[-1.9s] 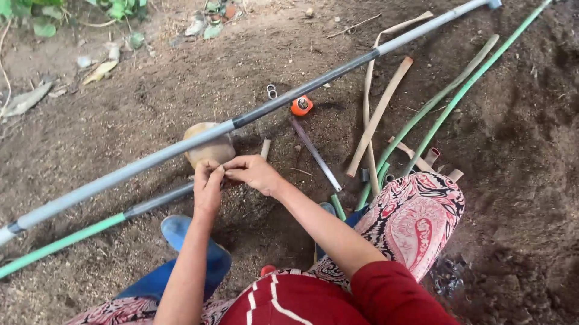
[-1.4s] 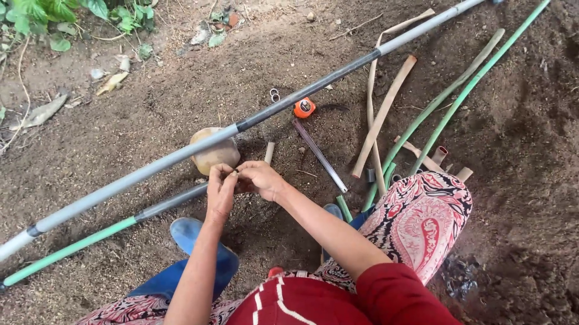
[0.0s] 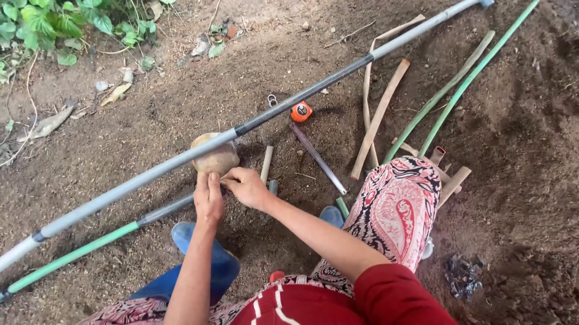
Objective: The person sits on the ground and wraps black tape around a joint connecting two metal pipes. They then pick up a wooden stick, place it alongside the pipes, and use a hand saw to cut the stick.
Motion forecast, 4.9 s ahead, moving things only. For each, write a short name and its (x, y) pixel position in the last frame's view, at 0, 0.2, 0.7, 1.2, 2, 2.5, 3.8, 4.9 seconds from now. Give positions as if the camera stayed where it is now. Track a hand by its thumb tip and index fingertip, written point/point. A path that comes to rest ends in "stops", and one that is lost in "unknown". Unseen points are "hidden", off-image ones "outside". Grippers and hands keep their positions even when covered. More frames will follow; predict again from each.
long bent tan flat hose: (366, 86) (366, 86) (366, 86) (366, 86) (366, 86) (366, 86) (379, 130) (374, 87)
straight tan flat hose piece: (379, 117) (379, 117) (379, 117) (379, 117) (379, 117) (379, 117) (379, 117) (382, 154)
small tan tape ring: (223, 181) (220, 181) (238, 183) hidden hidden (452, 274) stops
left hand: (214, 170)/(217, 172) (211, 170)/(215, 173) (182, 165)/(213, 152) (179, 167)/(196, 164) (181, 182)/(189, 179) (170, 190)/(175, 189) (177, 199)/(177, 196) (180, 202)/(179, 199)
right hand: (223, 183)/(221, 181) (220, 189)/(216, 181) (203, 197)/(202, 178) (426, 226)/(435, 208) (434, 269)/(444, 271) (364, 212)/(374, 211) (367, 232)/(374, 235) (370, 216)/(381, 213)

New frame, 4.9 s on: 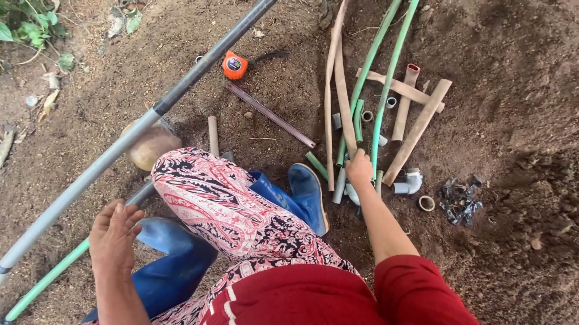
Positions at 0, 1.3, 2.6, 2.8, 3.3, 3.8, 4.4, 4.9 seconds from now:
tan hose piece with dark spots: (417, 133) (407, 120) outside outside outside outside outside outside
straight tan flat hose piece: (342, 93) (297, 43) stops
left hand: (119, 206)/(120, 202) (94, 223)/(86, 206) outside/(34, 55) outside/(4, 47) (96, 71)/(80, 49) (88, 65)/(83, 52) (125, 70)/(125, 64) (86, 59)/(93, 52)
right hand: (348, 162)/(359, 156) (397, 140)/(406, 148) (91, 138)/(92, 95) (76, 132)/(72, 96) (119, 115)/(108, 107) (114, 115)/(108, 106) (105, 99)/(109, 95) (122, 108)/(114, 97)

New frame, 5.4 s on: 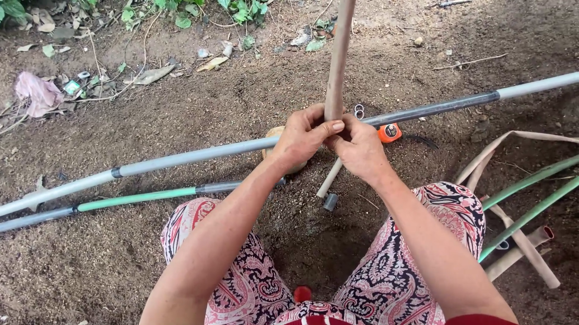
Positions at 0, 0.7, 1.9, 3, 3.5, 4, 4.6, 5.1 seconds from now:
tan hose piece with dark spots: (340, 59) (324, 64) (369, 74) (379, 73) (372, 97) (354, 117) (342, 122) (348, 124)
left hand: (343, 125)/(341, 116) (348, 124)/(345, 110) (352, 144)/(347, 105) (342, 143)/(342, 127) (348, 155)/(339, 115) (352, 155)/(348, 118) (340, 147)/(333, 119) (348, 145)/(343, 121)
right hand: (324, 136)/(327, 132) (326, 131)/(336, 118) (328, 136)/(334, 119) (333, 130)/(338, 116) (340, 127)/(344, 113) (331, 141)/(342, 142) (345, 139)/(349, 110) (344, 132)/(349, 123)

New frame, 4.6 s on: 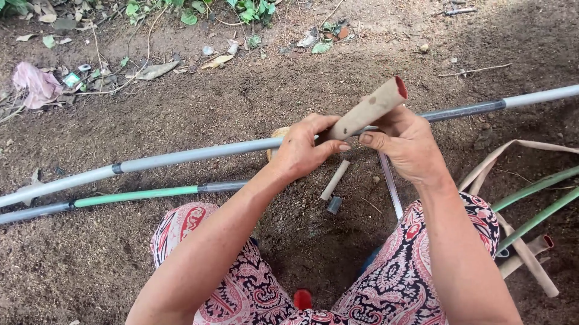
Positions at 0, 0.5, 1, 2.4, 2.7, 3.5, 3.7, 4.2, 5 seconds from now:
tan hose piece with dark spots: (351, 122) (358, 124) (349, 132) (353, 142) (352, 132) (354, 118) (354, 118) (367, 107) (385, 96)
left hand: (348, 147)/(342, 119) (356, 145)/(352, 121) (345, 155)/(349, 133) (348, 163)/(347, 144) (348, 156)/(345, 135) (342, 142)/(341, 124) (339, 140)/(342, 132) (342, 148)/(339, 127) (336, 153)/(335, 133)
right hand: (355, 139)/(360, 110) (355, 132)/(360, 123) (360, 127)/(368, 100) (382, 106)/(389, 94) (381, 96)/(386, 77) (330, 138)/(336, 129) (333, 134)/(335, 132) (332, 134)/(339, 125) (331, 138)/(334, 127)

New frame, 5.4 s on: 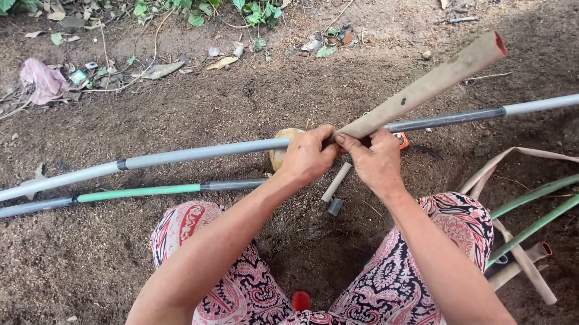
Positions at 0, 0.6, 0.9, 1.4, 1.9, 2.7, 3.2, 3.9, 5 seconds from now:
tan hose piece with dark spots: (398, 104) (405, 90) (404, 87) (417, 79) (395, 83) (340, 71) (246, 74) (288, 68) (289, 80)
left hand: (336, 150)/(341, 146) (339, 151)/(341, 142) (335, 155)/(337, 147) (338, 155)/(340, 154) (334, 162)/(336, 151) (348, 143)/(343, 141) (341, 131)/(336, 119) (340, 131)/(334, 113) (315, 102)/(311, 86)
right hand: (337, 140)/(342, 138) (336, 140)/(340, 133) (336, 140)/(339, 135) (336, 144)/(340, 141) (328, 150)/(332, 140) (346, 132)/(348, 122) (338, 145)/(339, 123) (331, 154)/(334, 146) (325, 154)/(330, 158)

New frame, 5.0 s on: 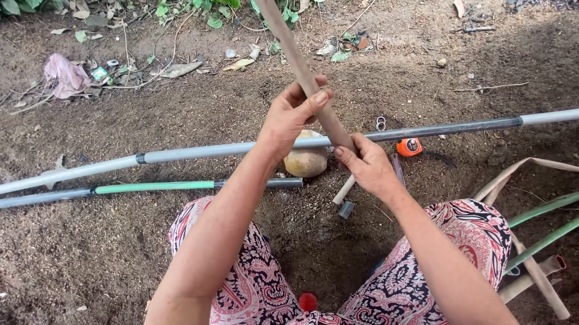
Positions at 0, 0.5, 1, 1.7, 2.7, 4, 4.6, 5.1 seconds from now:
tan hose piece with dark spots: (303, 72) (345, 96) (347, 113) (351, 130) (351, 148) (298, 172) (283, 166) (265, 145)
hacksaw blade: (398, 172) (398, 172) (398, 172) (398, 172) (398, 172) (398, 172) (410, 190) (408, 196)
left hand: (329, 95)/(325, 80) (364, 120)/(355, 116) (360, 123)/(356, 115) (357, 119)/(355, 123) (358, 114)/(355, 105) (335, 193)/(346, 158) (320, 179)/(328, 158) (297, 152)/(300, 129)
right hand: (335, 149)/(340, 153) (342, 138)/(343, 150) (345, 139)/(342, 143) (343, 135)/(341, 139) (341, 146)/(341, 143) (356, 200)/(360, 184) (423, 232)/(433, 228) (410, 232)/(421, 230)

